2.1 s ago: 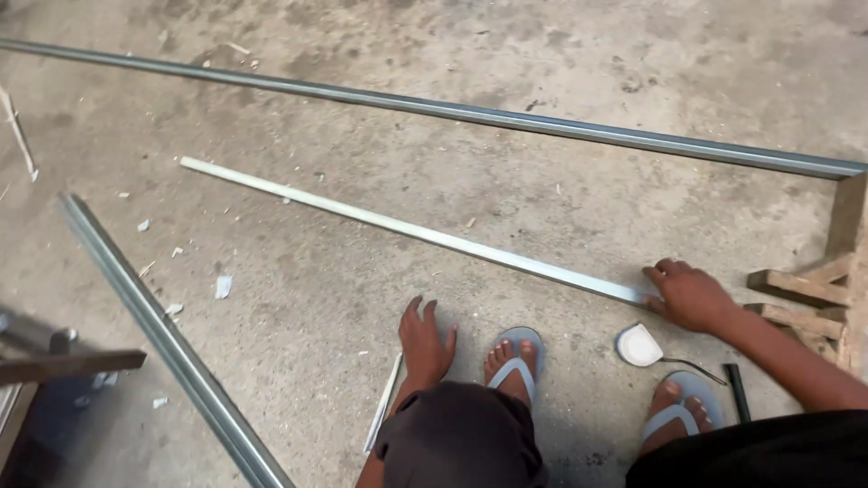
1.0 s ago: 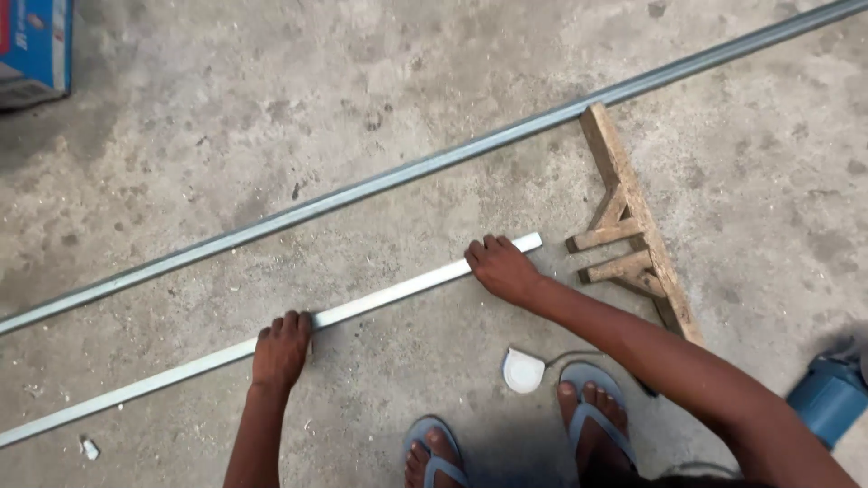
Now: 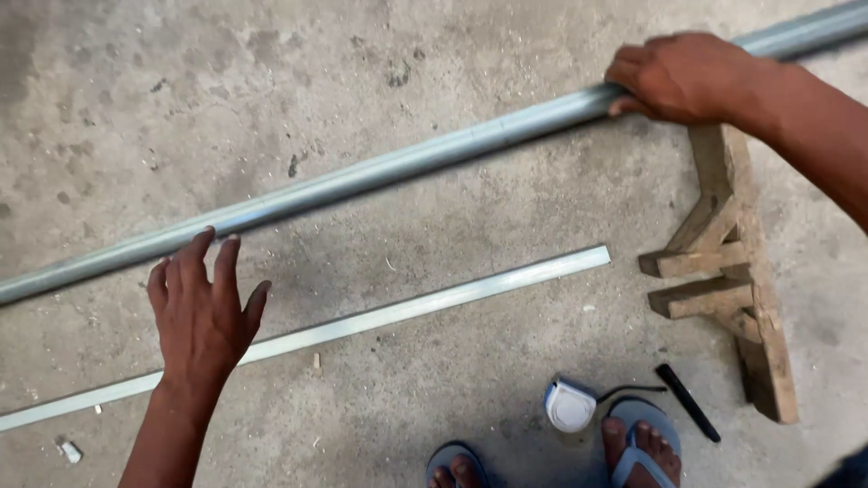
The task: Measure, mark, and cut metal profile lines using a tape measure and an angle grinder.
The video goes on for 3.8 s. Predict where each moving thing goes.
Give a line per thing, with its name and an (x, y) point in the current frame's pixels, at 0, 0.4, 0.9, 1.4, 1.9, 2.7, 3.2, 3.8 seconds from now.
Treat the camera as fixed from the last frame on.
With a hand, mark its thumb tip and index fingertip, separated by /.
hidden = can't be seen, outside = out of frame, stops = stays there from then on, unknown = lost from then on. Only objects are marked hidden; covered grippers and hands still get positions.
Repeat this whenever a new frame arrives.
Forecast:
long silver metal profile: (434, 153) (553, 385) outside (779, 351) (741, 325) (555, 406) (400, 425) outside
blue and white tape measure: (568, 405) (568, 405) (568, 405) (568, 405) (568, 405) (568, 405) (568, 405) (590, 357)
left hand: (263, 289)/(233, 241) (297, 411)/(289, 371) (421, 402)/(412, 363) (453, 348)/(441, 311) (455, 322)/(446, 291) (461, 358)/(445, 335) (496, 389)/(485, 351) (602, 399)/(588, 369)
right hand: (612, 111)/(624, 85) (720, 348)/(704, 339) outside (695, 461)/(732, 431) (739, 408)/(802, 379) (755, 351)/(780, 330) unknown

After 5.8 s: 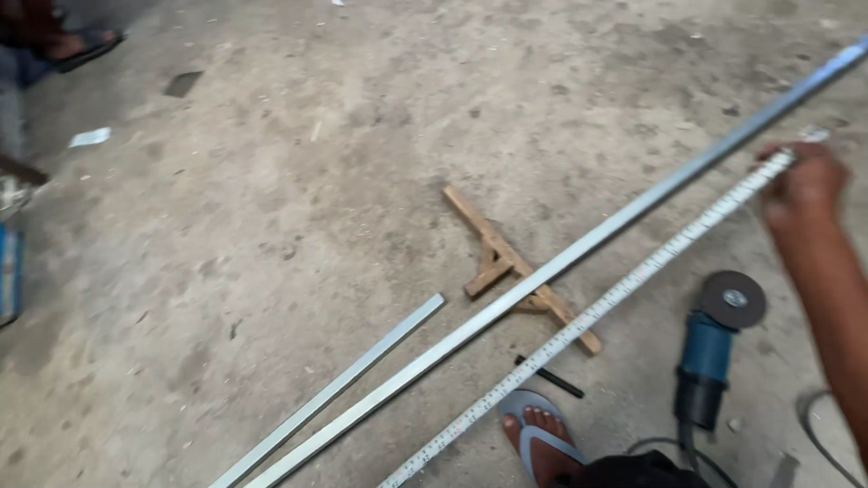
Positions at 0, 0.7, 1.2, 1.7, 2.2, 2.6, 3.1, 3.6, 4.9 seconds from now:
blue and white tape measure: (407, 469) (469, 397) (472, 442) (460, 428) (523, 376) stops
right hand: (762, 144)/(747, 148) (466, 376)/(459, 385) (775, 138)/(758, 154) (765, 154)/(764, 149) (740, 170)/(749, 173) (740, 157)/(728, 157) (753, 165)/(750, 161) (750, 170)/(747, 169) (743, 175)/(739, 173)

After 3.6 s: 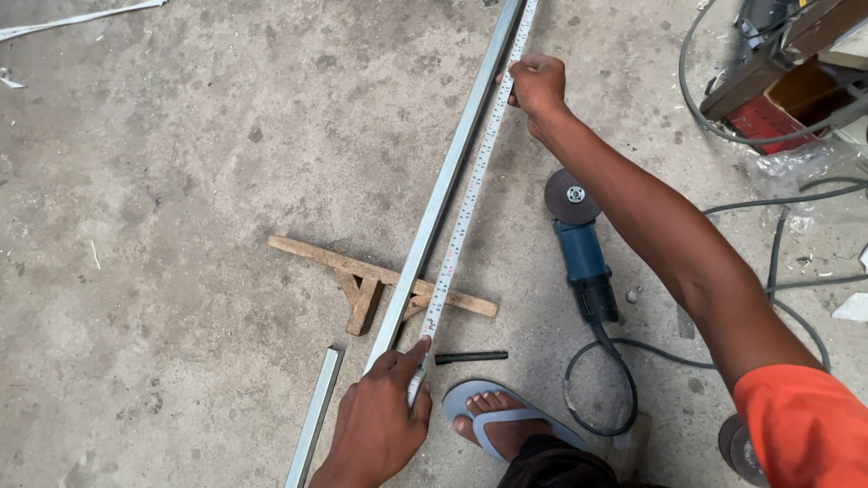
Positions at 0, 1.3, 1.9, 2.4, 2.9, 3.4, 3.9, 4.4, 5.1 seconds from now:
blue and white tape measure: (415, 384) (416, 386) (379, 394) outside outside outside outside stops
black marker pen: (472, 357) (472, 357) (472, 357) (444, 383) (438, 403) (436, 397) (522, 471) (470, 471) (378, 402)
left hand: (421, 391)/(424, 337) (423, 393)/(424, 338) (389, 408)/(388, 357) outside/(325, 477) outside/(336, 477) outside/(342, 485) outside outside outside
right hand: (514, 63)/(513, 61) (511, 71)/(509, 68) (490, 166)/(485, 157) (458, 400)/(439, 378) (443, 415)/(438, 401) (438, 402)/(432, 387) (494, 440)/(484, 433) (453, 453)/(444, 461) (369, 420)/(369, 407)

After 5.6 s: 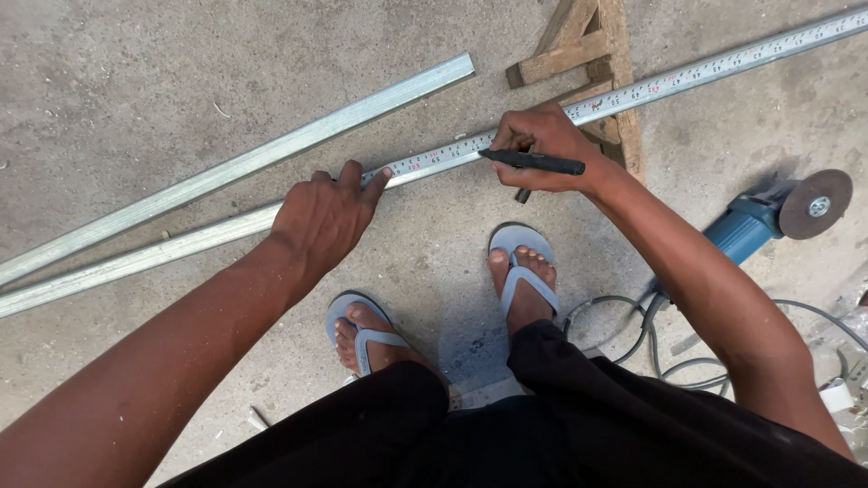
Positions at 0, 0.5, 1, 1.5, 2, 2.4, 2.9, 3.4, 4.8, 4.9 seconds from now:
blue and white tape measure: (364, 183) (361, 181) (359, 188) (339, 172) (314, 170) (302, 200) (356, 255) (349, 281) stops
black marker pen: (533, 161) (545, 184) (541, 303) (510, 262) (522, 244) (536, 286) (557, 228) (487, 301) (472, 315) (473, 317)
small black marker cap: (522, 195) (522, 195) (522, 195) (522, 195) (522, 195) (522, 195) (533, 194) (451, 254) hidden hidden
left hand: (340, 216)/(383, 168) (340, 211)/(381, 165) (353, 208)/(387, 167) (349, 188)/(369, 127) (325, 196)/(341, 123) (295, 219)/(322, 167) (345, 278)/(363, 250) (446, 263)/(444, 237) (443, 271)/(437, 232) (444, 269)/(439, 231)
right hand: (492, 167)/(501, 152) (501, 197)/(509, 187) (497, 286)/(499, 282) (496, 249)/(499, 243) (507, 234)/(512, 226) (512, 273)/(517, 263) (529, 207)/(543, 179) (456, 278)/(459, 254) (461, 299)/(434, 274) (461, 298)/(434, 277)

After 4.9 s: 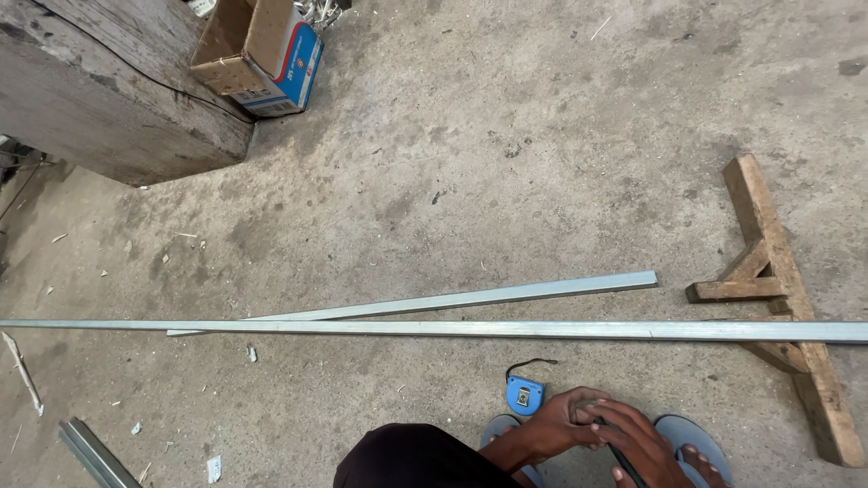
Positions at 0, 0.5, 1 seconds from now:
long silver metal profile: (448, 328) (448, 328) (598, 339)
black marker pen: (624, 461) (629, 454) outside
left hand: (601, 428)/(606, 400) (599, 425)/(601, 396) (476, 325)/(483, 311)
right hand: (612, 454)/(594, 423) (615, 442)/(605, 419) (736, 464)/(738, 442)

